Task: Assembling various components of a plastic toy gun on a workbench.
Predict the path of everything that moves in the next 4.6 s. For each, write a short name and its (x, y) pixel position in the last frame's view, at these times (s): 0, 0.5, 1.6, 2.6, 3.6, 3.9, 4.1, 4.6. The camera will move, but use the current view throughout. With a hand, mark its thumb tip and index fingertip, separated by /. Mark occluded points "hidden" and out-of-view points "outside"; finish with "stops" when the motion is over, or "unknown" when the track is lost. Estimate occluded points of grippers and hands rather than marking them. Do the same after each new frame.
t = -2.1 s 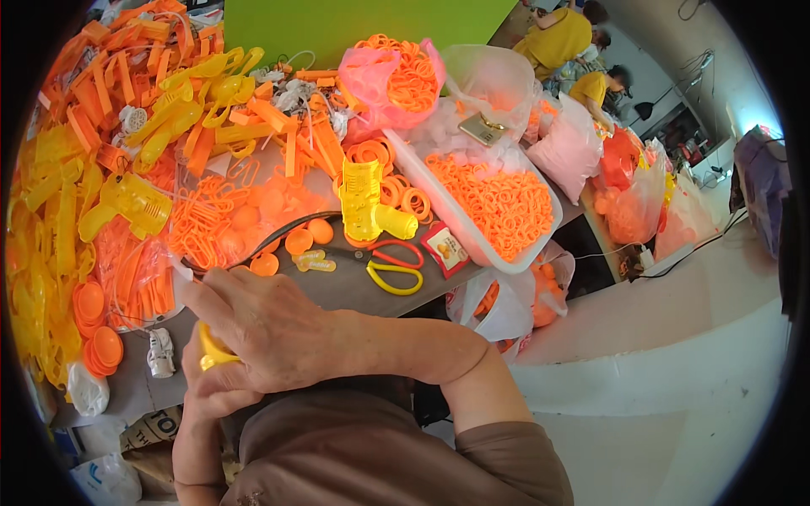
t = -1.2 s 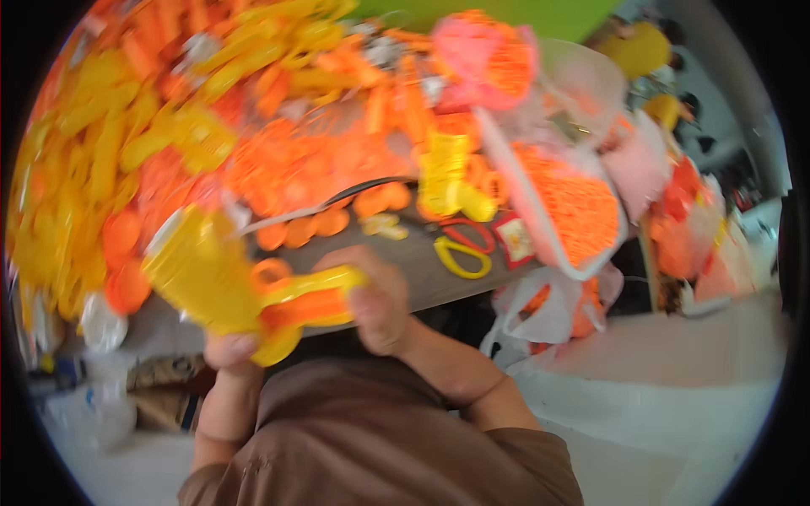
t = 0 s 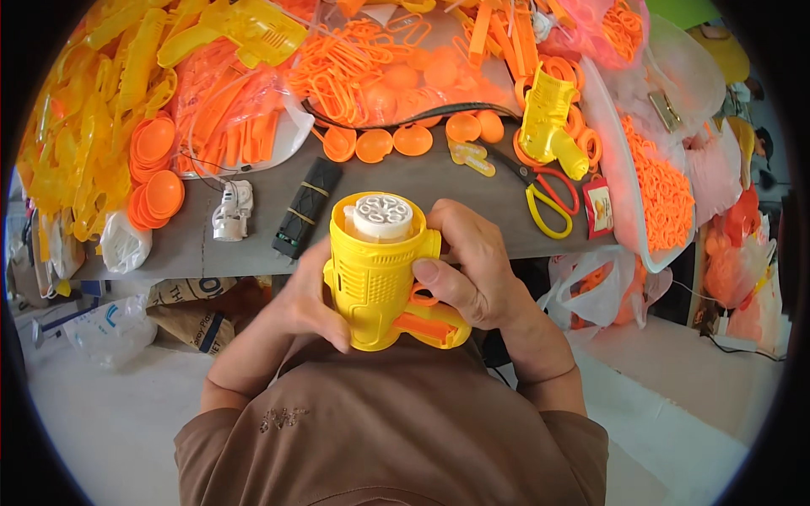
yellow toy bubble gun: (377, 278) (314, 199) (311, 240) (299, 216) (281, 201) (281, 204) (288, 211) (302, 244)
small orange dome cap: (413, 139) (413, 139) (413, 139) (413, 139) (440, 178) (423, 193) (424, 207) (429, 263)
left hand: (354, 345)/(388, 229) (264, 156)/(308, 122) (249, 215)/(300, 169) (259, 206)/(285, 153) (239, 186)/(261, 140) (242, 192)/(268, 139) (244, 198)/(274, 145) (268, 236)/(307, 174)
right hand: (402, 276)/(423, 244) (495, 186)/(451, 158) (423, 275)/(408, 230) (544, 178)/(548, 172) (465, 180)/(457, 172) (430, 204)/(415, 175) (427, 216)/(412, 191) (429, 284)/(417, 254)

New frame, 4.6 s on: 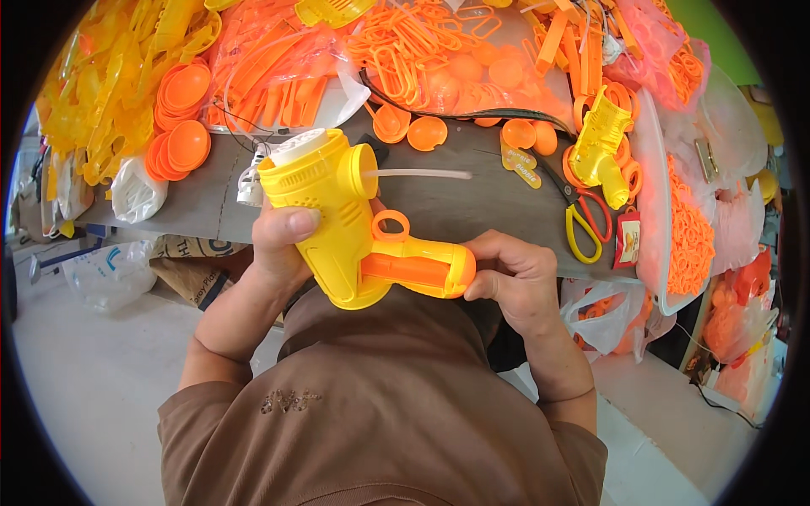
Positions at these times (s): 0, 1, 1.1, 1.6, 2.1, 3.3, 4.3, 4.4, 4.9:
yellow toy bubble gun: (335, 228) (308, 234) (311, 236) (324, 233) (337, 232) (391, 230) (405, 258) (406, 268) (404, 285)
small orange dome cap: (466, 269) (439, 258) (452, 265) (463, 260) (466, 267) (508, 292) hidden hidden hidden
yellow gun shell half: (600, 148) (600, 148) (600, 148) (604, 138) (593, 106) (579, 96) stops
small orange ring: hidden hidden hidden hidden hidden (538, 206) (464, 243) (464, 257) (457, 292)
left hand: (302, 216)/(349, 151) (289, 247)/(302, 153) (292, 244)/(305, 152) (306, 239)/(314, 146) (322, 236)/(330, 147) (386, 212)/(412, 157) (427, 284)/(425, 191) (423, 305)/(424, 207) (408, 344)/(432, 237)
right hand: (460, 289)/(452, 257) (431, 274)/(417, 234) (437, 273)/(425, 225) (550, 179)/(570, 160) (563, 141)/(567, 136) (546, 224)/(553, 199) (452, 266)/(475, 209) (449, 281)/(471, 246) (443, 328)/(469, 299)

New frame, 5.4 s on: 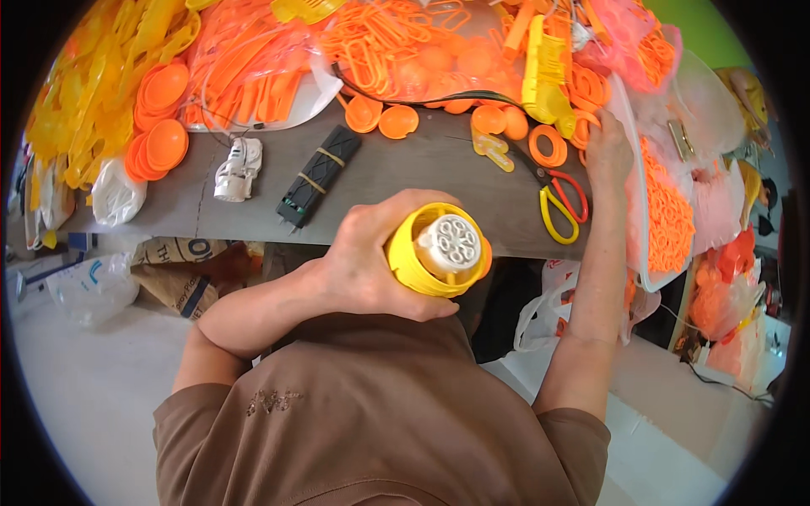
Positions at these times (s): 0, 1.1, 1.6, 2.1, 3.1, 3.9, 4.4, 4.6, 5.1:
yellow toy bubble gun: (433, 253) (437, 284) (419, 297) (402, 299) (430, 289) (422, 266) (406, 235) (417, 215) (407, 223)
small orange ring: (487, 257) hidden hidden hidden hidden (469, 303) (444, 279) (462, 254) (455, 255)
large orange nozzle ring: (583, 129) (496, 211) (455, 273) (427, 267) (460, 260) (514, 247) (497, 224) (501, 199) (485, 202)
left hand: (445, 307)/(454, 207) (445, 327)/(455, 246) (441, 336)/(453, 271) (426, 322)/(432, 236) (448, 314)/(455, 197) (395, 288)/(394, 232) (376, 235)/(376, 189) (303, 111)/(298, 110) (280, 116)/(274, 111)
right hand: (594, 122)/(599, 111) (488, 253)/(489, 192) (465, 333)/(438, 240) (434, 321)/(410, 246) (469, 307)/(460, 222) (524, 255)/(489, 215) (506, 234)/(480, 185) (508, 201)/(481, 173) (487, 204)/(468, 174)

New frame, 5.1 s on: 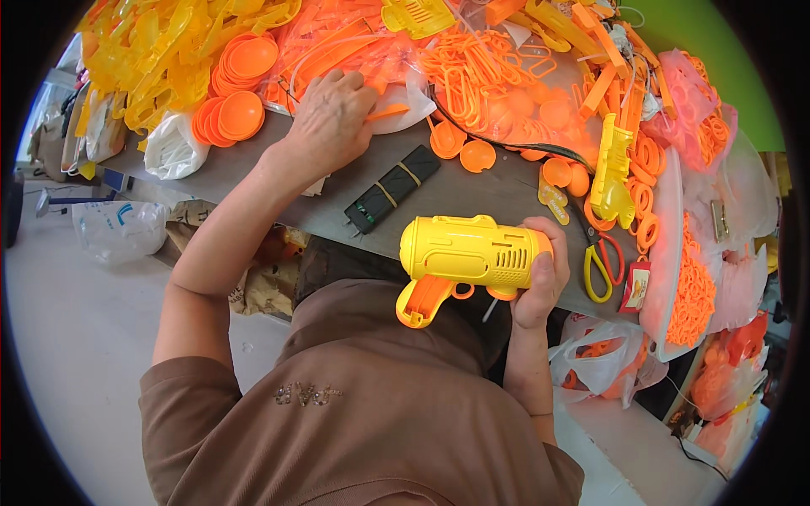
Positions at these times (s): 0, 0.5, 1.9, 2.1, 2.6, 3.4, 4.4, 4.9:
yellow toy bubble gun: (466, 253) (465, 259) (493, 248) (488, 249) (499, 238) (484, 289) (492, 242) (491, 220)
small orange ring: (502, 293) (504, 296) (521, 286) (518, 286) (523, 280) (503, 341) (516, 287) (517, 263)
large orange nozzle ring: (542, 250) (544, 253) hidden hidden hidden (567, 316) hidden hidden
orange trim strip: (387, 113) (409, 109) (499, 214) (494, 213) (514, 201) (498, 261) (503, 206) (493, 188)
round orange disc cap: hidden hidden (237, 115) (242, 115) (239, 110) (419, 260) (441, 210) (439, 208)
left hand: (365, 118)/(360, 111) (390, 131)/(390, 121) (255, 102)/(236, 88) (239, 106)/(226, 94) (226, 93)/(215, 94) (435, 271)/(463, 230) (461, 189)/(474, 172) (471, 240)/(466, 175)
right hand: (544, 253)/(530, 221) (546, 261)/(530, 221) (577, 249)/(555, 218) (572, 249)/(552, 217) (586, 249)/(563, 216) (562, 334)/(558, 279) (571, 243)/(553, 234) (566, 216)/(564, 206)

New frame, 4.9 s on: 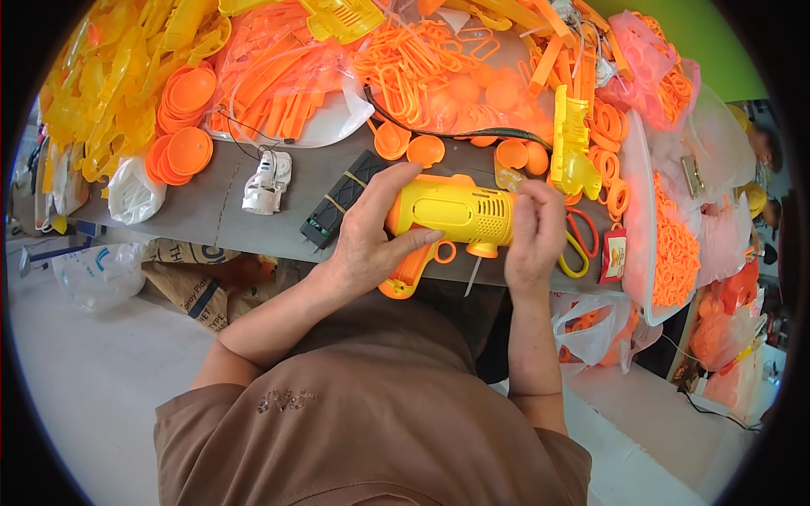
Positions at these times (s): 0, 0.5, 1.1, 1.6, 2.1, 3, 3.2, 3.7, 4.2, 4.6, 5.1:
yellow toy bubble gun: (449, 213) (450, 216) (452, 212) (440, 212) (456, 212) (440, 214) (435, 215) (433, 215) (454, 222) (454, 223) (471, 218)
orange trim strip: (447, 180) (449, 179) (445, 178) (447, 179) (449, 181) (450, 177) (449, 179) (451, 187) (454, 188) (450, 188) (470, 183)
orange oval loop trim: hidden hidden hidden hidden (478, 48) (461, 219) (445, 213) (433, 218) (439, 222) (438, 222) (466, 217)
oval Bubble label: (519, 191) (519, 191) (519, 191) (519, 191) (519, 191) (519, 191) (519, 191) (519, 191) (519, 191) (515, 189) (537, 199)
left hand: (432, 235)/(417, 171) (435, 236)/(415, 174) (428, 234)/(409, 173) (435, 236)/(412, 169) (434, 240)/(417, 174) (400, 210)/(408, 168) (408, 211)/(417, 178) (414, 214)/(421, 186) (410, 217)/(417, 189) (411, 218)/(415, 190) (453, 207)/(458, 165)
right hand: (527, 197)/(524, 187) (570, 197)/(568, 187) (553, 223)/(557, 218) (409, 106)/(429, 99) (472, 77)/(484, 84) (479, 241)/(477, 216) (469, 233)/(459, 201) (460, 239)/(446, 208) (501, 228)/(512, 198) (518, 202)/(526, 189) (543, 206)/(547, 201)

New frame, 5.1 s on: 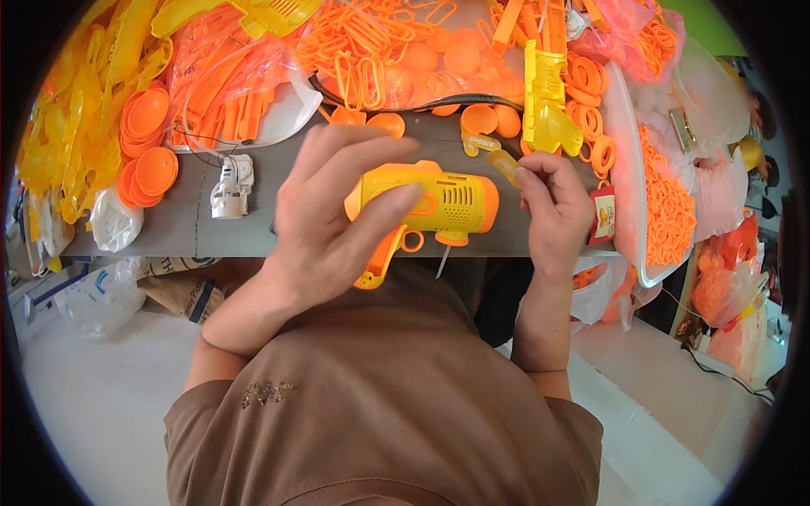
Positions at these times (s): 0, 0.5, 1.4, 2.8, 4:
yellow toy bubble gun: (424, 202) (424, 202) (393, 205) (404, 204) (407, 205)
orange trim strip: (418, 166) (418, 166) (400, 170) (409, 171) (386, 168)
oval Bubble label: (506, 166) (439, 200) (409, 208) (412, 212) hidden
left hand: (404, 193)/(402, 149) (422, 194)/(403, 201) (367, 233)/(379, 207) (360, 235)/(392, 210) (382, 239)/(384, 191)
right hand: (513, 173)/(517, 167) (452, 219)/(466, 200) (428, 218)/(417, 172) (422, 243)/(427, 201) (379, 93)/(390, 82)

